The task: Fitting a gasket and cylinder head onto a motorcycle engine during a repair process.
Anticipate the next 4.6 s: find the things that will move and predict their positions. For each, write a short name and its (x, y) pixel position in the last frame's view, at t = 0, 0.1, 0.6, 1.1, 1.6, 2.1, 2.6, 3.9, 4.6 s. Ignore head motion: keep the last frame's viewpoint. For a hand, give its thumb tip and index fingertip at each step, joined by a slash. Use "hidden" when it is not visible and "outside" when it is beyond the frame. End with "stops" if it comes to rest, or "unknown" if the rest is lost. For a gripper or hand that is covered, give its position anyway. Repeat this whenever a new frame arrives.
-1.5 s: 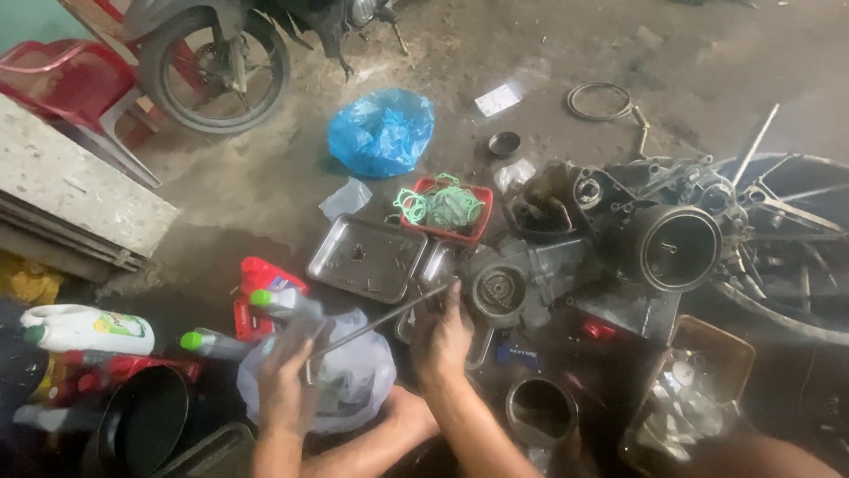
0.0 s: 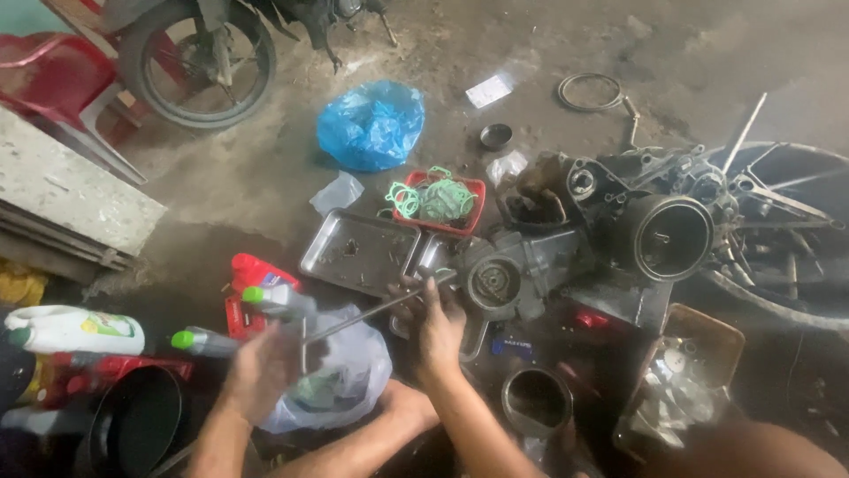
T-handle socket wrench: (369, 315) (371, 311) (367, 308) (367, 308) (363, 312) (365, 310) (349, 304) (371, 299) (366, 297)
left hand: (293, 328)/(306, 324) (307, 333)/(323, 322) (285, 322)/(315, 321) (291, 326)/(299, 314) (312, 342)/(307, 316) (305, 346)/(309, 330) (271, 325)/(272, 325) (308, 342)/(323, 329) (318, 311)/(338, 320)
right hand: (432, 278)/(420, 274) (433, 276)/(419, 272) (439, 274)/(426, 267) (441, 274)/(427, 268) (435, 275)/(427, 267) (434, 274)/(421, 271) (401, 282)/(391, 288) (403, 278)/(398, 282) (412, 271)/(404, 272)

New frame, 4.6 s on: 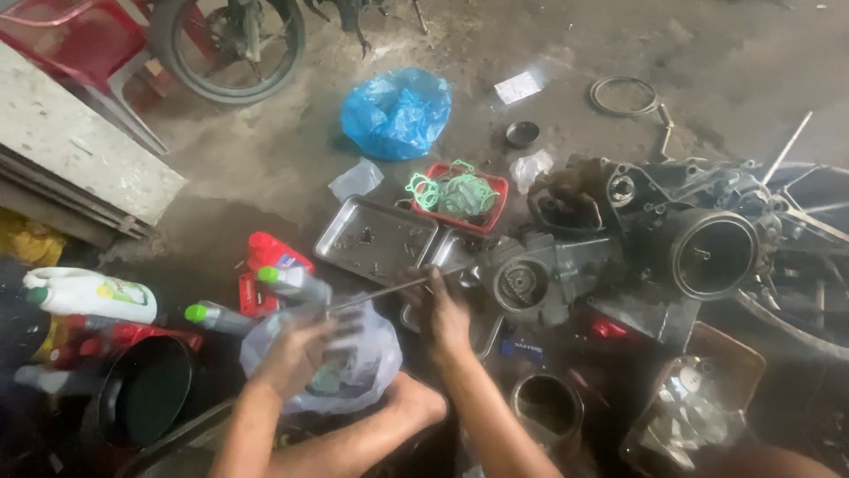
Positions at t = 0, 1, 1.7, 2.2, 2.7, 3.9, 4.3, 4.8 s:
T-handle socket wrench: (385, 292) (393, 287) (393, 289) (393, 289) (390, 288) (395, 311) (396, 316) (391, 308)
left hand: (337, 303)/(356, 313) (338, 301)/(355, 298) (316, 295)/(322, 290) (366, 329)/(362, 302) (347, 313)/(351, 296) (316, 306)/(342, 340) (337, 336)/(349, 296) (350, 344)/(341, 323)
right hand: (434, 269)/(424, 269) (448, 258)/(433, 266) (453, 253)/(436, 263) (457, 256)/(439, 258) (462, 258)/(437, 254) (452, 288)/(449, 283) (457, 288)/(470, 286) (457, 282)/(473, 274)

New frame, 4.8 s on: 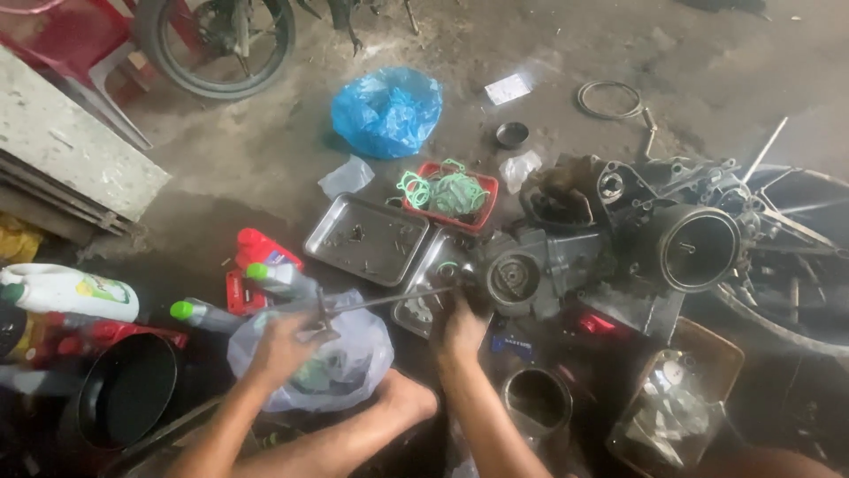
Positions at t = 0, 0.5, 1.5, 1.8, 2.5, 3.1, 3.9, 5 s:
T-handle socket wrench: (385, 300) (387, 304) (386, 312) (387, 309) (400, 315) (391, 317) (384, 315) (396, 318)
left hand: (344, 336)/(334, 316) (333, 323)/(342, 303) (335, 283)/(340, 308) (325, 290)/(328, 292) (334, 341)/(350, 327) (323, 330)/(326, 313) (336, 341)/(340, 317) (319, 306)/(354, 323)
right hand: (452, 275)/(467, 268) (455, 274)/(466, 269) (458, 275)/(466, 268) (459, 276)/(466, 268) (471, 293)/(464, 287) (467, 292)/(455, 285) (472, 290)/(454, 288) (480, 289)/(460, 290)

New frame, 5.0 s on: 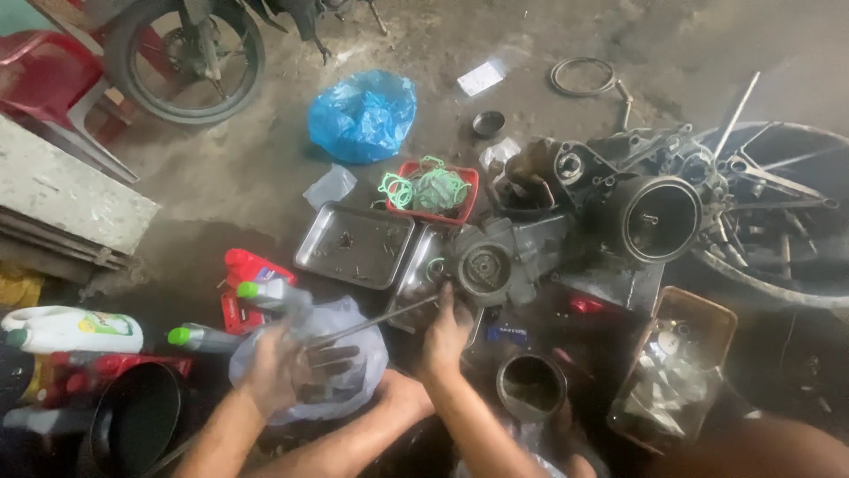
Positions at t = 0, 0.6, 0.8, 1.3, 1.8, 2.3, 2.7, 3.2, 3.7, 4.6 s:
T-handle socket wrench: (371, 321) (373, 323) (377, 322) (375, 321) (362, 305) (365, 296) (359, 293) (367, 291) (361, 291) (368, 288)
left hand: (295, 318)/(334, 330) (310, 295)/(320, 331) (330, 300)/(326, 325) (285, 305)/(319, 342) (287, 287)/(298, 315) (322, 321)/(316, 302) (313, 337)/(321, 317) (299, 277)/(304, 289) (272, 298)/(299, 308) (281, 284)/(304, 293)
right hand: (449, 284)/(431, 287) (450, 282)/(437, 285) (448, 275)/(438, 284) (446, 265)/(442, 279) (429, 263)/(415, 262) (406, 273)/(396, 275) (412, 269)/(399, 270) (417, 265)/(409, 265) (422, 261)/(414, 261) (436, 259)/(421, 261)

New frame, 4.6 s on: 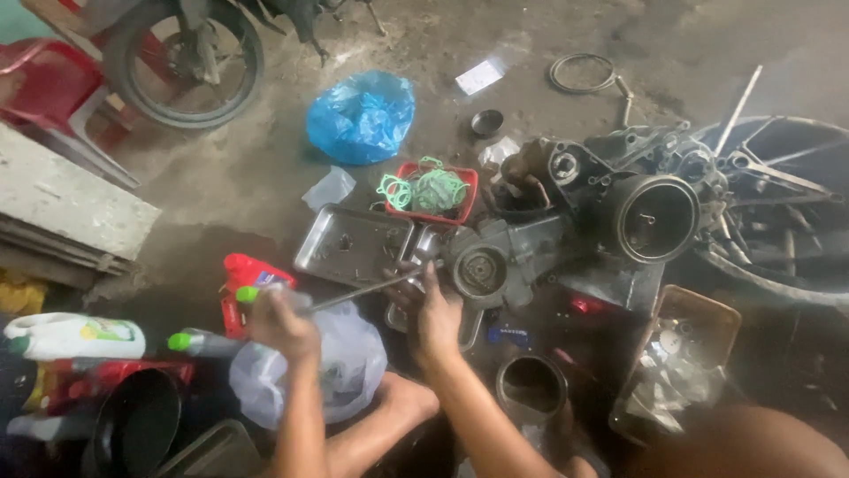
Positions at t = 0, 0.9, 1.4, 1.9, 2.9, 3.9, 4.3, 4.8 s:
T-handle socket wrench: (359, 292) (358, 290) (361, 286) (347, 293) (363, 284) (374, 306) (368, 306) (373, 311)
motorcycle engine with cylinder head: (594, 222) (594, 222) (570, 197) stops
left hand: (272, 290)/(296, 298) (296, 271)/(302, 299) (278, 280)/(306, 309) (292, 290)/(312, 307) (299, 283)/(326, 300) (343, 291)/(341, 316) (319, 297)/(337, 313) (330, 300)/(329, 325)
right hand: (426, 261)/(412, 263) (427, 257)/(417, 257) (407, 249)/(419, 255) (387, 256)/(402, 264) (401, 268)/(406, 276) (420, 269)/(441, 269) (412, 275)/(445, 287) (418, 264)/(453, 285)

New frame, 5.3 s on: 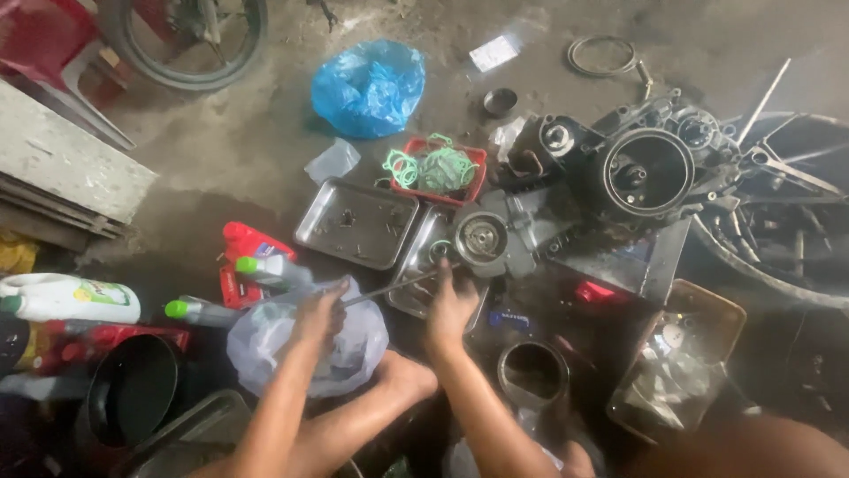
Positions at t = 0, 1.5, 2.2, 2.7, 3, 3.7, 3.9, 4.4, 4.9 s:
T-handle socket wrench: (387, 288) hidden (443, 389) stops
dark short wrench: hidden hidden (439, 354) (448, 319) (482, 296) hidden hidden hidden (474, 281)
left hand: (350, 286)/(345, 308) (476, 359)/(469, 360) (427, 343)/(423, 335) (439, 311)/(437, 301) (443, 215)/(438, 204) (513, 244)/(509, 164) (501, 244)/(493, 164) (507, 238)/(490, 164) (517, 236)/(485, 164)
right hand: (437, 250)/(449, 261) (421, 311)/(429, 316) (446, 367)/(448, 377) (443, 317)/(438, 328) (486, 314)/(489, 321) (460, 273)/(463, 278) (456, 276)/(458, 282) (462, 273)/(463, 281) (479, 313)/(479, 295)

